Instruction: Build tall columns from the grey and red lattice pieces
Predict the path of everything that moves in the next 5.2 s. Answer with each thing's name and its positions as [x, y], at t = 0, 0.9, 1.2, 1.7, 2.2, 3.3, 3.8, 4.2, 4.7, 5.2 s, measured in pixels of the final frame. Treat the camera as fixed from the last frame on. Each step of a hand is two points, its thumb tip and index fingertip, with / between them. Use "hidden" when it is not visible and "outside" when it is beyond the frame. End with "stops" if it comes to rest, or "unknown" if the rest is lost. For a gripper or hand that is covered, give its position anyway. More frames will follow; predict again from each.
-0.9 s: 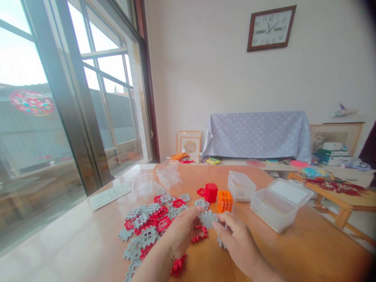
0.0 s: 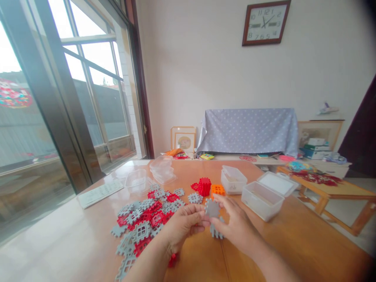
grey lattice piece: [212, 209] [217, 221] [217, 223] [217, 223] [217, 223] [217, 223] [217, 223] [217, 223] [217, 223] hidden
grey lattice piece: hidden hidden hidden hidden hidden hidden hidden hidden [185, 200] [214, 213]
left hand: [205, 213]/[205, 212] [196, 205]/[196, 208] [192, 202]/[192, 205] [155, 199]/[149, 197] [153, 197]/[147, 196] [145, 185]/[147, 184] [122, 238]/[116, 236] unknown
right hand: [217, 217]/[213, 197] [222, 230]/[214, 213] [221, 219]/[217, 209] [217, 214]/[216, 212] [219, 214]/[218, 214] [225, 208]/[223, 209] [225, 208]/[224, 210] [225, 207]/[224, 210] [219, 214]/[215, 202] [221, 223]/[216, 207]

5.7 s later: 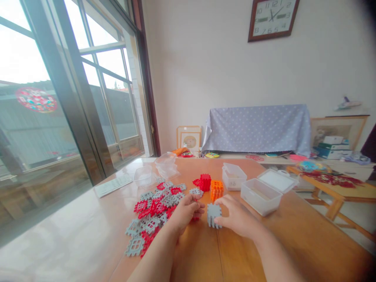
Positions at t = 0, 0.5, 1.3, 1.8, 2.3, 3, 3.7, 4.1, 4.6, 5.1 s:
left hand: [203, 205]/[200, 199] [196, 198]/[194, 195] [144, 189]/[147, 192] unknown
right hand: [218, 219]/[216, 206] [216, 206]/[217, 199] [219, 201]/[218, 199] [220, 200]/[219, 200] [221, 199]/[219, 199] [213, 212]/[209, 192] [223, 204]/[220, 201] [227, 201]/[228, 207] [226, 212]/[228, 217] [228, 225]/[231, 228]

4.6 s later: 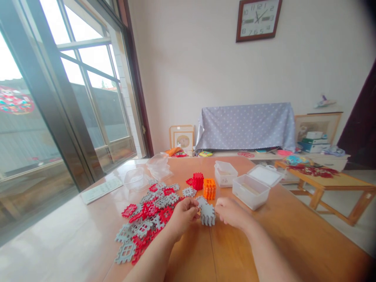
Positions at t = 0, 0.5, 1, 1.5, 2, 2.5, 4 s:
grey lattice piece: [201, 202] [201, 202] [201, 202] [201, 202] [202, 200] [194, 186] [207, 207]
left hand: [201, 210]/[198, 207] [201, 214]/[204, 214] [201, 204]/[211, 207] [199, 204]/[201, 204] [198, 205]/[199, 206] [191, 184]/[191, 191] [196, 194]/[195, 200]
right hand: [218, 209]/[220, 214] [221, 222]/[223, 225] [219, 220]/[217, 224] [220, 214]/[221, 219] [222, 206]/[220, 209] [222, 197]/[218, 197] [210, 214]/[209, 204]

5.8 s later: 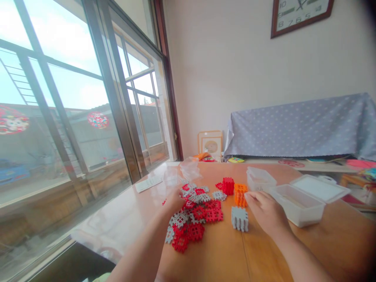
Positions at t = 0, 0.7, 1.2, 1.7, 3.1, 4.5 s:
left hand: [186, 202]/[184, 196] [173, 208]/[172, 204] unknown
right hand: [248, 197]/[247, 198] [247, 199]/[246, 199] [248, 199]/[246, 199] [247, 198]/[245, 199] [243, 215]/[241, 202] [247, 200]/[246, 198]

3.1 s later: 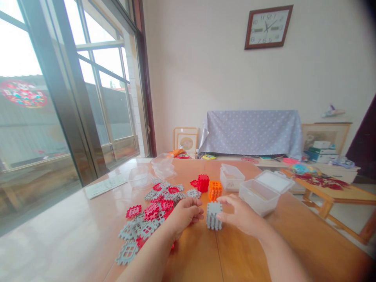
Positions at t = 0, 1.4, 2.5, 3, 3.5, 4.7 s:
left hand: [202, 211]/[201, 205] [181, 196]/[180, 192] [151, 212]/[158, 208] [153, 204]/[157, 203] [158, 201]/[155, 205] unknown
right hand: [219, 216]/[217, 201] [223, 199]/[222, 197] [224, 198]/[221, 198] [223, 197]/[221, 197] [223, 198]/[220, 198] [221, 199]/[217, 196]

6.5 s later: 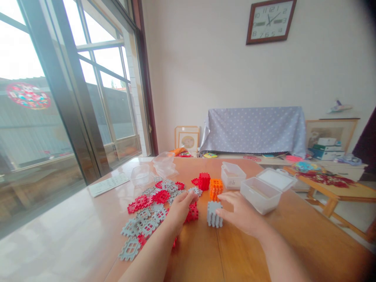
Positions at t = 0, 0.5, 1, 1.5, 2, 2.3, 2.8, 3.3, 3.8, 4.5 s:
grey lattice piece: hidden hidden hidden hidden hidden [176, 188] [212, 197] [215, 202] [215, 206] [215, 206]
left hand: [195, 191]/[198, 198] [173, 198]/[175, 198] [159, 204]/[159, 208] [152, 214]/[158, 208] [151, 197]/[154, 196] [172, 191]/[173, 188] [209, 199]/[206, 196] [202, 196]/[201, 195] [203, 196]/[202, 198] [202, 204]/[204, 202]
right hand: [218, 210]/[216, 198] [225, 195]/[224, 194] [227, 194]/[225, 193] [227, 193]/[225, 195] [228, 194]/[226, 196] [226, 195]/[223, 196] [216, 205]/[214, 188] [221, 210]/[216, 195] [224, 208]/[218, 197] [229, 200]/[227, 201]

